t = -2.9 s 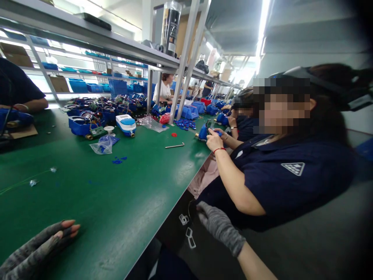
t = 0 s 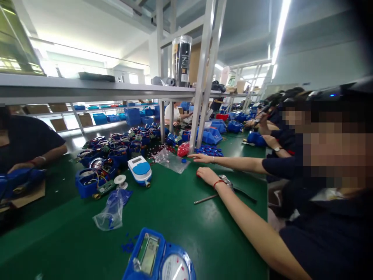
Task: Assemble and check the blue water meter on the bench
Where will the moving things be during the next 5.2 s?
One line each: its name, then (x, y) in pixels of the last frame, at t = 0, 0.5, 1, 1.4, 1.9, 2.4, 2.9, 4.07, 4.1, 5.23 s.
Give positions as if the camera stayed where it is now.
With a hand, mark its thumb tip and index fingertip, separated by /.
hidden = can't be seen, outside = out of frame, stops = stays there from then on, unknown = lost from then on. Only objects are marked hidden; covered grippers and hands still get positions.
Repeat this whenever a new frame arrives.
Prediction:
blue water meter: (160, 264) (160, 264) (157, 260) outside outside outside outside outside outside outside

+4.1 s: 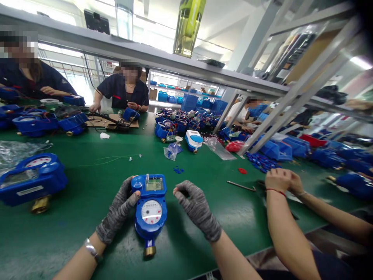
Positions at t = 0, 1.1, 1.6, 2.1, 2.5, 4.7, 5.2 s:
right hand: (176, 189)/(175, 190) (163, 211)/(161, 205) (186, 173)/(185, 173) (176, 176)/(176, 176) (138, 203)/(137, 203) (184, 170)/(183, 169) (184, 169)/(185, 170)

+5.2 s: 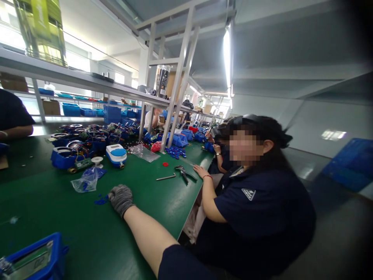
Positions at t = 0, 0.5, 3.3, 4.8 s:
right hand: (109, 194)/(112, 193) (120, 194)/(120, 194) (60, 249)/(55, 253) (109, 194)/(112, 194)

